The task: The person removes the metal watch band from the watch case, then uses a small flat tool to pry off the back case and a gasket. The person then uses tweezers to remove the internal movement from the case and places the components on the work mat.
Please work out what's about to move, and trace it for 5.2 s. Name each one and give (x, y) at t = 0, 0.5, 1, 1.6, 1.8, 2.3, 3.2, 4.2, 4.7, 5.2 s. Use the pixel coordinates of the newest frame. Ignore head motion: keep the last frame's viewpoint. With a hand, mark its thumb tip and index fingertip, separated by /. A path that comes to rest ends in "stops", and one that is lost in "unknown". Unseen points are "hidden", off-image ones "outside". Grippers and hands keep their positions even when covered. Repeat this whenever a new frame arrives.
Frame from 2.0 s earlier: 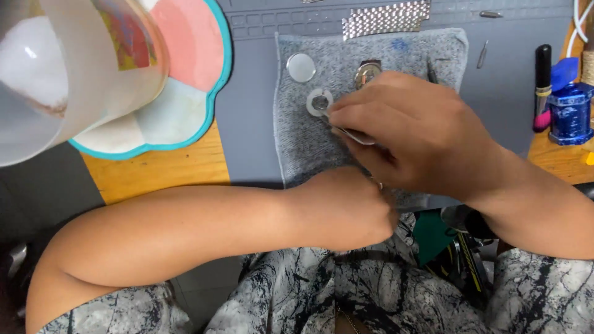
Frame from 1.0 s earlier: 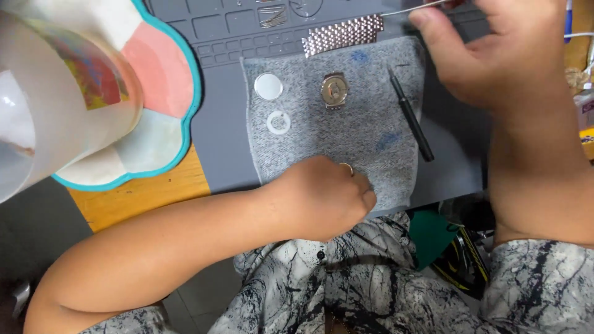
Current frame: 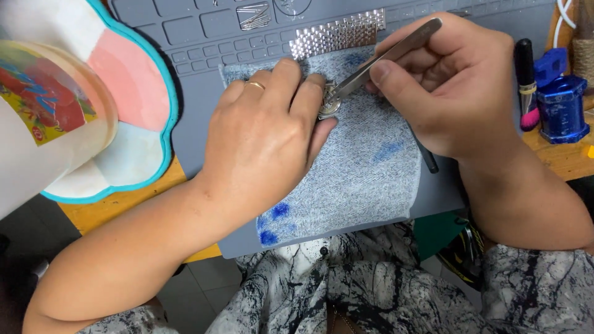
silver metal tweezers: (388, 57) (426, 60) (375, 139) stops
black pointed tool: (427, 156) (427, 156) (427, 156) (427, 156) (428, 124) (419, 129) (402, 136) (397, 131) (402, 133) (386, 122)
silver watch case: (328, 100) (328, 99) (344, 107) (358, 137) (349, 110) (346, 118) (345, 131) (337, 113) (337, 107) (325, 102)
left hand: (331, 122)/(310, 91) (332, 123)/(316, 71) (348, 117)/(353, 96) (359, 148)/(351, 148) (354, 120)/(365, 101) (350, 122)/(367, 104) (351, 132)/(365, 121) (342, 120)/(351, 92) (342, 119)/(350, 86) (333, 113)/(335, 70)
right hand: (373, 65)/(378, 54) (398, 66)/(401, 58) (373, 130)/(377, 104) (399, 116)/(418, 102) (408, 121)/(410, 114) (388, 128)/(382, 109) (372, 130)/(359, 102) (370, 128)/(360, 97) (363, 118)/(355, 94) (347, 110)/(349, 82)

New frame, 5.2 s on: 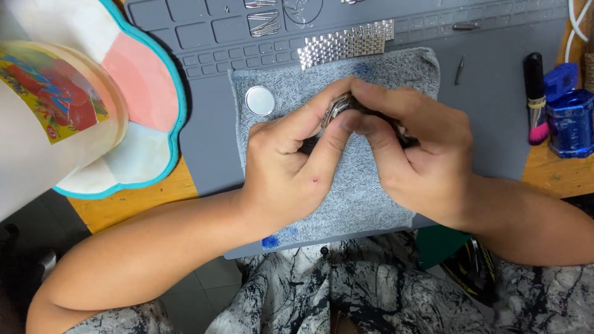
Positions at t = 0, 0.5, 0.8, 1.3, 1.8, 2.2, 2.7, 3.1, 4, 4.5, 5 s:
black pointed tool: (399, 133) (425, 130) (426, 128) (426, 137) (422, 136) (424, 103) (327, 173) (301, 184) (302, 174) (295, 137) (311, 124)
silver watch case: (339, 109) (351, 113) (354, 112) (349, 114) (352, 113) (357, 154) hidden hidden hidden hidden hidden
left hand: (346, 120)/(350, 79) (358, 118)/(375, 96) (360, 116)/(378, 98) (357, 117)/(374, 102) (360, 116)/(375, 99) (373, 174)/(384, 163) (335, 272)/(327, 284) (336, 263)/(332, 273) (276, 242)/(283, 239) (241, 210)/(245, 181) (250, 188)/(267, 117)
right hand: (360, 118)/(363, 91) (379, 127)/(382, 98) (383, 129)/(383, 95) (379, 129)/(376, 96) (378, 122)/(378, 92) (393, 102)/(396, 62) (303, 175)/(277, 147) (287, 183)/(262, 155) (311, 177)/(295, 162) (300, 143)/(286, 125) (301, 129)/(297, 105)

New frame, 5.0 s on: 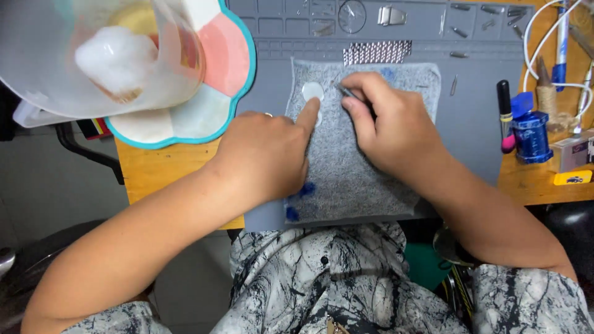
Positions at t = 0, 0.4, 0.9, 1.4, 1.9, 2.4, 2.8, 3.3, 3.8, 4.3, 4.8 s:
black pointed tool: (355, 97) (349, 98) (332, 96) (344, 92) (372, 149) hidden hidden hidden hidden hidden hidden
silver watch case: hidden hidden hidden hidden (323, 114) (334, 114) (314, 117) (287, 110) (292, 121) (355, 131) (352, 135)
round silver case back: (313, 92) (310, 136) (310, 133) (310, 133) (310, 133) (310, 133) (310, 133) (310, 133) (310, 133) hidden hidden
white plastic spacer ring: (317, 119) (315, 157) (313, 155) (313, 155) (313, 155) (313, 155) (313, 155) (313, 155) (313, 155) (313, 155) hidden
round gold watch movement: hidden hidden hidden hidden hidden (334, 117) (329, 108) (324, 97) (307, 101) (313, 98) (313, 98)
left hand: (293, 154)/(314, 100) (285, 197)/(312, 137) (286, 150)/(302, 86) (287, 138)/(305, 71) (331, 118)/(343, 95) (325, 132)/(337, 94) (317, 128)/(318, 96) (280, 106)/(295, 94) (285, 124)/(298, 110) (320, 118)/(324, 104) (331, 129)/(334, 120)
right hand: (348, 101)/(345, 85) (340, 99)/(335, 83) (327, 98)/(316, 87) (342, 94)/(331, 84) (380, 140)/(370, 129) (343, 129)/(344, 106) (325, 131)/(314, 101) (336, 99)/(321, 89) (324, 105)/(313, 97) (360, 144)/(352, 119) (351, 135)/(355, 128)

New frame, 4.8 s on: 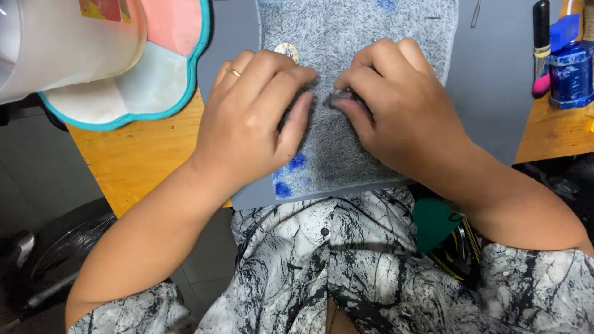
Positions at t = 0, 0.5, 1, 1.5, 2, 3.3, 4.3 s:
silver watch case: (342, 96) (356, 80) (357, 50) (363, 53) (366, 39) (357, 43) (337, 40)
left hand: (308, 91)/(311, 78) (347, 88)/(340, 87) (341, 57)/(335, 62) (342, 65)/(344, 62) (357, 55)/(351, 42) (349, 44)/(340, 44) (266, 74)/(256, 48)
right hand: (341, 96)/(344, 87) (364, 81)/(368, 77) (367, 56)/(371, 54) (372, 55)/(379, 57) (369, 45)/(377, 35) (369, 43)/(369, 44) (348, 25)/(331, 7)

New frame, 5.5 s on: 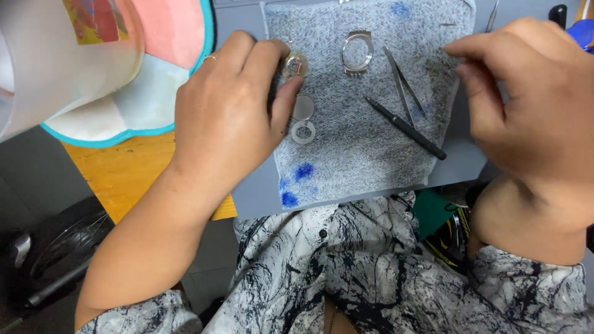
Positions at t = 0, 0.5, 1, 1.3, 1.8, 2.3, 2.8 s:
silver metal tweezers: (402, 85) (445, 34) (329, 37) (326, 40) (320, 42) (315, 44) (316, 45)
left hand: (295, 78)/(278, 59) (292, 78)/(278, 63) (291, 74)/(278, 63) (290, 72)/(277, 62) (293, 69)/(280, 57) (295, 67)/(279, 70) (297, 67)/(281, 73)
right hand: (454, 65)/(446, 52) (424, 29)/(426, 18) (337, 10)/(339, 32) (334, 12)/(336, 34) (337, 15)/(336, 38) (336, 14)/(335, 48) (336, 14)/(329, 40)

